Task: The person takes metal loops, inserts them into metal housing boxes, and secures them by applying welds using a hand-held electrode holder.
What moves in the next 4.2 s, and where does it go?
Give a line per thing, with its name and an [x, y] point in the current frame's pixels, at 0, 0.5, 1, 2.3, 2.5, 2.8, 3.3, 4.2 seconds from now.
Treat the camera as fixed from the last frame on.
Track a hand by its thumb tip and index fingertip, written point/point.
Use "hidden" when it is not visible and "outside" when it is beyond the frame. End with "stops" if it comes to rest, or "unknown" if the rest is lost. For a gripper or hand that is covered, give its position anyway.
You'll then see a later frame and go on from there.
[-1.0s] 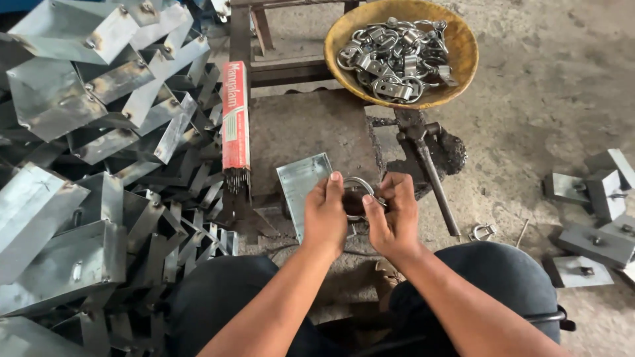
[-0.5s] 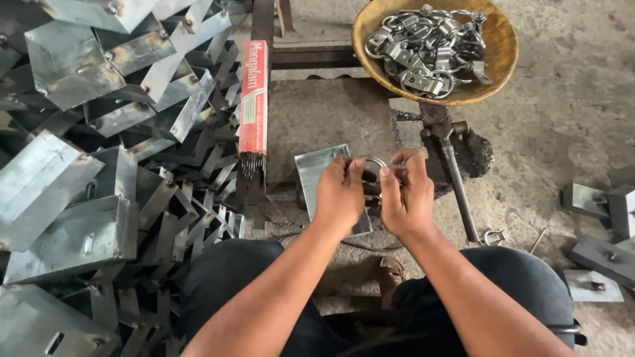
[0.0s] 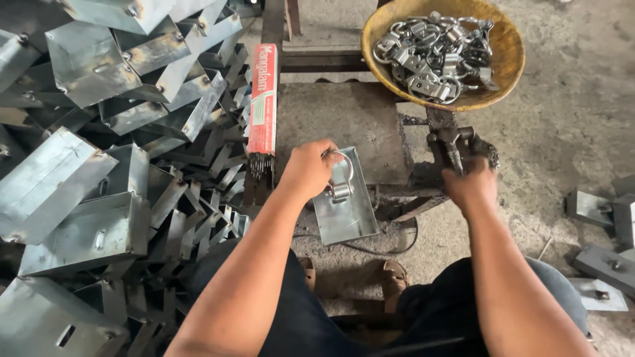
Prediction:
galvanized metal housing box: [344, 200] [347, 193] [349, 199] [329, 149] [342, 144] [343, 142] [340, 143] [339, 137]
metal loop with bracket: [340, 180] [339, 178] [342, 184] [326, 143] [340, 132] hidden hidden [339, 129]
metal-handled hammer: [456, 163] [448, 156] [382, 191] [461, 158] [469, 161] [464, 168] stops
black welding cable: hidden hidden hidden hidden hidden hidden [494, 349] [483, 262]
left hand: [338, 155]/[339, 156] [335, 157]/[332, 146] [335, 158]/[327, 149] [340, 201]/[332, 187] [336, 144]/[329, 128] [344, 137]/[340, 134] [340, 127]/[339, 125] [334, 123]/[332, 118]
right hand: [447, 172]/[470, 163] [448, 175]/[465, 153] [392, 212]/[398, 185] [467, 179]/[473, 161] [470, 179]/[478, 163] [470, 179]/[483, 168] outside [612, 216]/outside

